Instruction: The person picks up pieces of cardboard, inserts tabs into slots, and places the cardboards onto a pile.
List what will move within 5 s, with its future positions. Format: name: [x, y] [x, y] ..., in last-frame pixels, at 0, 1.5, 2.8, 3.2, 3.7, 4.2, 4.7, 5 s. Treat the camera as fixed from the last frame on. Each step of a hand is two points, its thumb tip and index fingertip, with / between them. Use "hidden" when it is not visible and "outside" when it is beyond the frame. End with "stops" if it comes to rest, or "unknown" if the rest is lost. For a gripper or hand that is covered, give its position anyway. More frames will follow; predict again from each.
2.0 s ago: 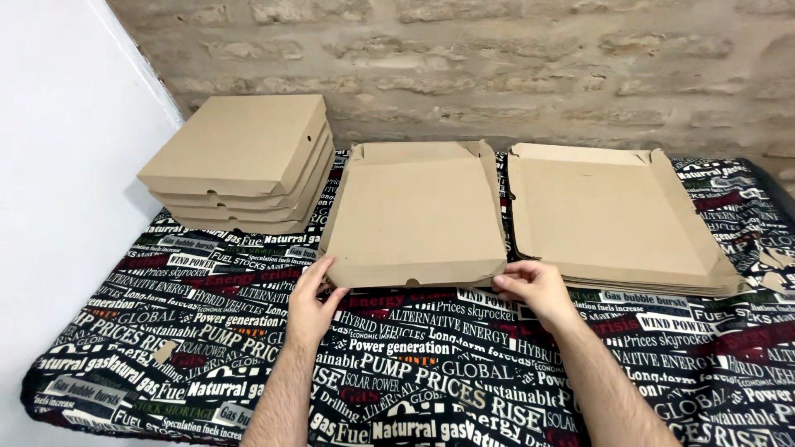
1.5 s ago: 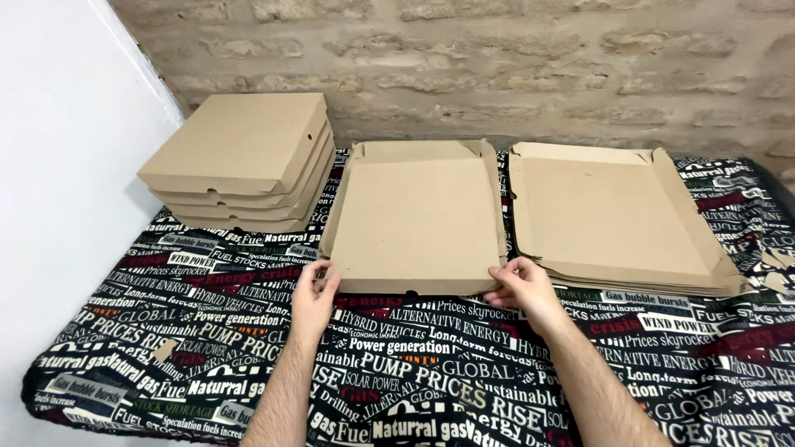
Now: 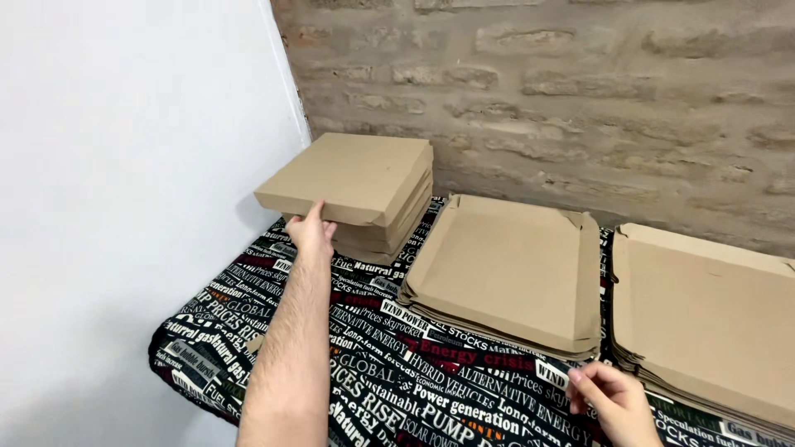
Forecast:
brown cardboard pizza box: [348, 174] [364, 164] stops
plain cardboard box base: [503, 267] [508, 257] [643, 305] [644, 293] [626, 302] [577, 324] [615, 295] [626, 299]
left hand: [321, 200]/[306, 211] [533, 309]/[533, 307] [571, 375]/[563, 370] [570, 374]/[564, 370] [548, 354]/[542, 347] [474, 318]/[469, 317] [572, 402]/[558, 356] [559, 384]/[546, 381]
right hand: [572, 374]/[572, 395] [607, 361]/[607, 376] [667, 361]/[664, 358] [656, 360]/[657, 355] [712, 357]/[653, 335] [696, 356]/[660, 365] [652, 357]/[653, 356] [645, 358]/[648, 353]

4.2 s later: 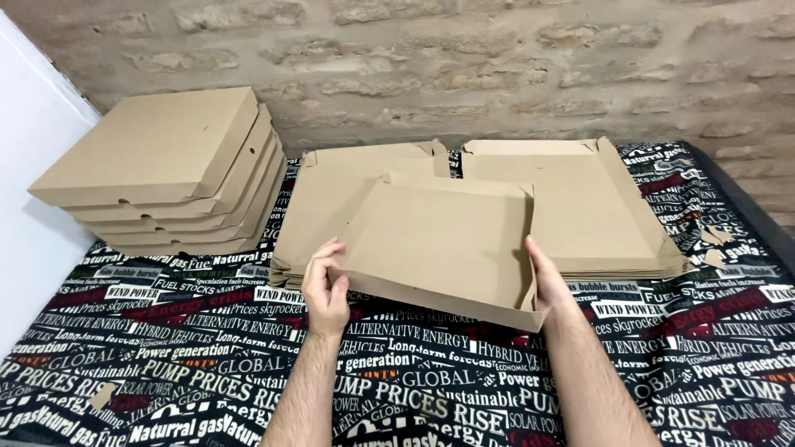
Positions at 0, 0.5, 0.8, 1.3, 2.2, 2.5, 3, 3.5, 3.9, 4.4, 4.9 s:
plain cardboard box base: [441, 245] [465, 208] [474, 209] [482, 198] [490, 193] [485, 201] [468, 232] [447, 215] [437, 241] [445, 258] [489, 202]
left hand: [345, 273]/[341, 274] [446, 316]/[427, 280] [432, 305]/[423, 306] [431, 298]/[428, 294] [437, 299]/[430, 281] [432, 295]/[426, 286] [369, 283]/[369, 277] [374, 260]/[350, 246] [344, 251]/[336, 241] [338, 253]/[350, 251] [434, 302]/[431, 291]
right hand: [530, 240]/[512, 256] [504, 252]/[506, 250] [499, 254]/[502, 249] [501, 254]/[506, 246] [496, 254]/[506, 245] [500, 251]/[505, 242] [594, 236]/[553, 236] [494, 256]/[497, 255] [597, 230]/[536, 219] [542, 236]/[537, 239] [532, 244]/[536, 248]

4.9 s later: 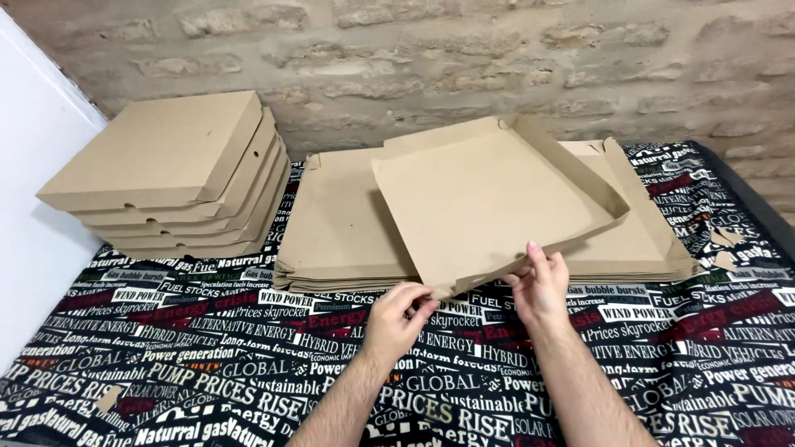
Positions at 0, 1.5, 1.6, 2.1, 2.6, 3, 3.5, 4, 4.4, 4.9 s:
plain cardboard box base: [491, 202] [387, 224] [379, 225] stops
notched cardboard box lid: [634, 233] [634, 233] [634, 233] [634, 233] [634, 233] [634, 233] [634, 233] [565, 202] [574, 196] [572, 221]
left hand: [436, 303]/[432, 292] [317, 272]/[318, 260] [322, 271]/[320, 256] [372, 277]/[375, 275] [370, 277]/[374, 276] [371, 275]/[374, 277] [370, 277]/[374, 276] [370, 276]/[374, 277] [371, 277]/[376, 277] [481, 269]/[479, 252]
right hand: [534, 245]/[539, 248] [493, 258]/[506, 239] [474, 272]/[474, 257] [528, 272]/[535, 257] [533, 276]/[540, 264] [536, 274]/[540, 262] [510, 269]/[513, 263] [531, 264]/[529, 261] [561, 237]/[560, 235] [547, 245]/[553, 246]

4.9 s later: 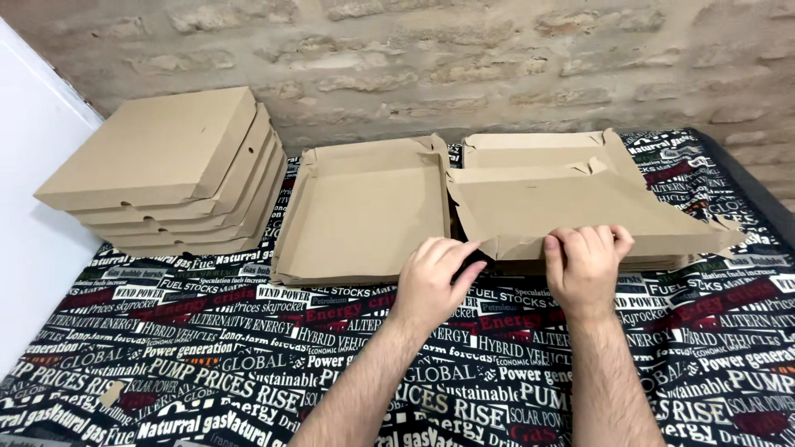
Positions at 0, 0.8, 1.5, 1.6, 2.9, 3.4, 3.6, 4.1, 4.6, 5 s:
notched cardboard box lid: [571, 211] [577, 210] [554, 183] [539, 172] [507, 189] [506, 187] [507, 189] [491, 202] [489, 215] [507, 204]
left hand: [481, 261]/[478, 244] [489, 246]/[485, 243] [470, 242]/[460, 226] [445, 244]/[438, 230] [437, 286]/[427, 279] [438, 284]/[428, 281] [446, 287]/[437, 275] [399, 274]/[390, 267] [385, 264]/[378, 240] [441, 287]/[436, 281]
right hand: [547, 236]/[553, 237] [532, 240]/[538, 241] [488, 263]/[498, 272] [510, 250]/[511, 254] [537, 244]/[542, 232] [526, 249]/[534, 236] [526, 250]/[534, 239] [632, 217]/[577, 205] [569, 227]/[556, 227] [543, 236]/[548, 233]

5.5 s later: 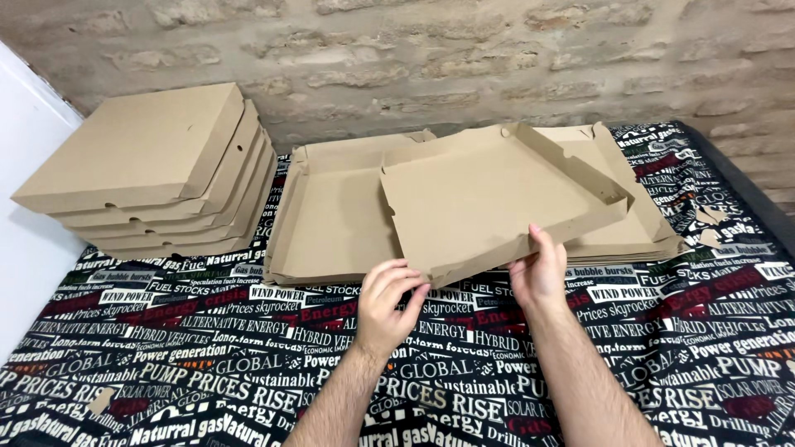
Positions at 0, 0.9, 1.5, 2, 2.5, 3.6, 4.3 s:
notched cardboard box lid: [497, 202] [503, 189] [492, 189] [473, 222] [494, 189] [488, 189] [565, 171]
left hand: [430, 285]/[425, 282] [429, 282]/[426, 281] [419, 277]/[414, 271] [354, 272]/[357, 272] [449, 303]/[435, 265] [444, 293]/[442, 292] [311, 288]/[283, 261]
right hand: [536, 229]/[537, 225] [527, 234]/[535, 223] [590, 245]/[549, 213] [566, 215]/[555, 224] [539, 232]/[540, 223] [529, 239]/[531, 228] [625, 219]/[615, 229]

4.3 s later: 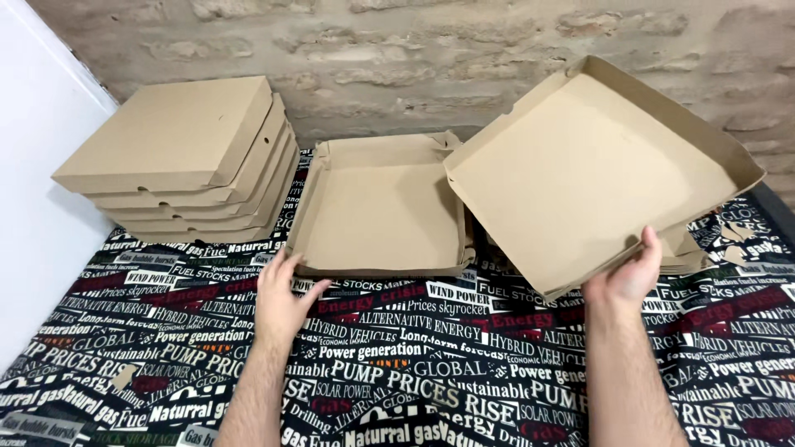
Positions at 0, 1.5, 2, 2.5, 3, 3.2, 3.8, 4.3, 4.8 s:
notched cardboard box lid: [590, 180] [381, 132] [370, 167] [368, 174] [379, 211] [382, 211] stops
left hand: [329, 282]/[302, 254] [327, 286]/[313, 277] [327, 289]/[312, 279] [327, 287]/[312, 279] [321, 285]/[290, 273] [321, 286]/[289, 271] [321, 286]/[307, 258] [321, 286]/[305, 258] [330, 293]/[310, 264]
right hand: [650, 231]/[639, 240] [416, 164]/[413, 130] [378, 198]/[376, 176] [370, 208]/[366, 186] [383, 269]/[369, 244] [390, 274]/[374, 249] [484, 267]/[486, 253] [469, 267]/[473, 262] [480, 243]/[479, 256]

